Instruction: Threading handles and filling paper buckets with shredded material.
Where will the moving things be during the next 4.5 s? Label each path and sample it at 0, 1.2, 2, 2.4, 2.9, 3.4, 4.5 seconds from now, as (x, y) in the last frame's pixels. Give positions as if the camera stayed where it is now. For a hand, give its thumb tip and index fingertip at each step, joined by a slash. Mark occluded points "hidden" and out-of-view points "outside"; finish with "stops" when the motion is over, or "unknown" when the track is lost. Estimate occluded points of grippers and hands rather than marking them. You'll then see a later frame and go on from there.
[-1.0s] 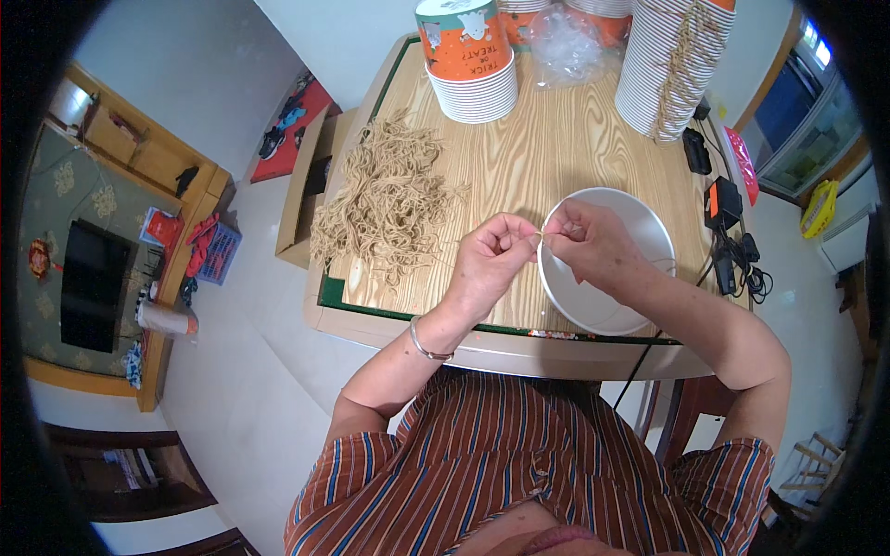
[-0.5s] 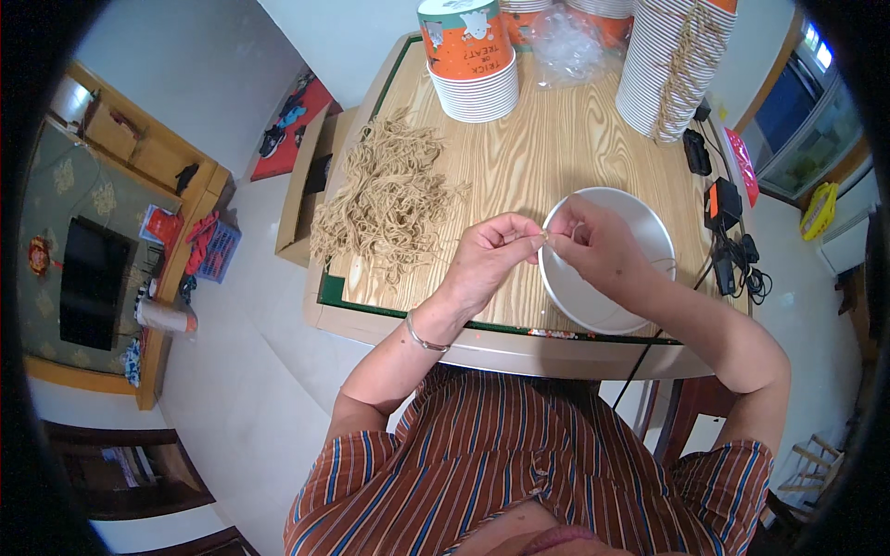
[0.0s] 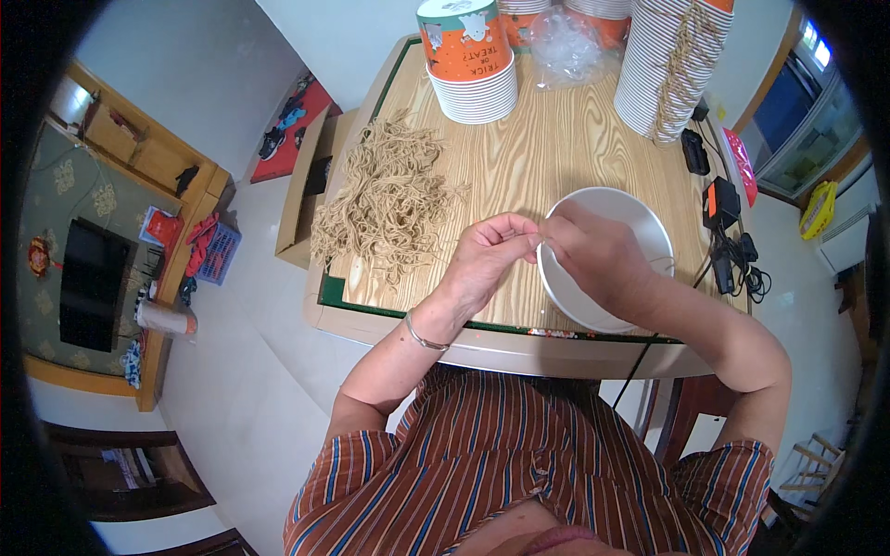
twine handle string: (542, 239) (544, 238) (571, 269) (585, 271) (571, 268) (571, 270) (552, 241)
right hand: (559, 251)/(553, 232) (555, 252)/(555, 232) (558, 240)/(560, 232) (560, 229)/(566, 224) (561, 235)/(566, 229) (564, 239)/(564, 250) (555, 230)/(559, 242)

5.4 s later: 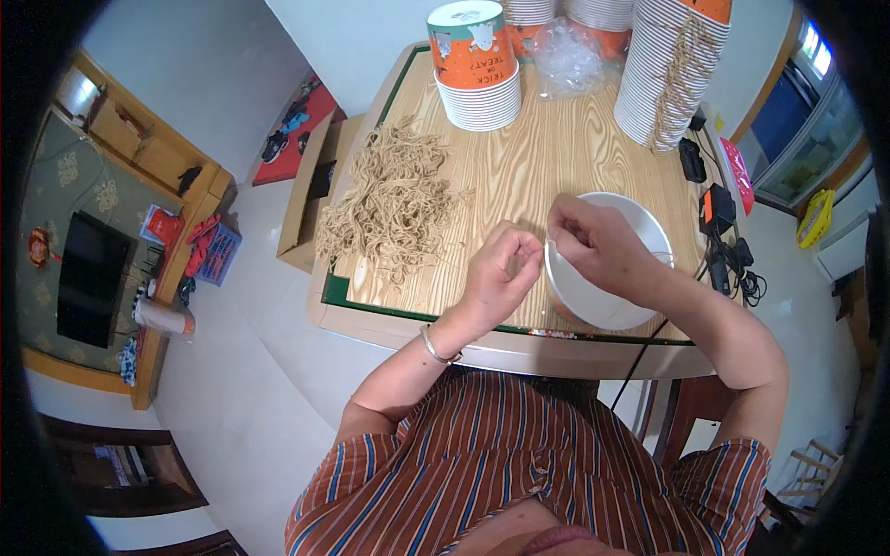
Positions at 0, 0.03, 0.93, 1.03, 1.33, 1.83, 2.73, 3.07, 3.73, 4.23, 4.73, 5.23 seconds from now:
paper bucket with white interior: (609, 261) (609, 261) (609, 261) (609, 261) (609, 261) (609, 268) (607, 270) (615, 273) (617, 270) (613, 274) (618, 286) (654, 237)
twine handle string: (549, 243) (549, 243) (551, 237) (550, 237) (558, 238) (559, 238) (555, 238) (601, 242) (621, 182) hidden hidden hidden
left hand: (535, 254)/(535, 252) (535, 254)/(535, 252) (545, 251)/(543, 247) (542, 253)/(541, 248) (539, 257)/(537, 254) (535, 252)/(537, 251) (542, 253)/(545, 247) (546, 259)/(546, 254) (554, 247)/(545, 248) (550, 232)/(547, 233) (556, 252)/(548, 253) (580, 201)/(569, 205)
right hand: (554, 234)/(562, 236) (554, 233)/(562, 235) (555, 232)/(553, 217) (556, 232)/(551, 213) (567, 222)/(562, 202) (573, 221)/(566, 205) (559, 226)/(561, 214) (583, 214)/(582, 199) (642, 181)/(646, 188) (618, 239)/(612, 240) (668, 265)/(676, 275) (703, 235)/(711, 245)

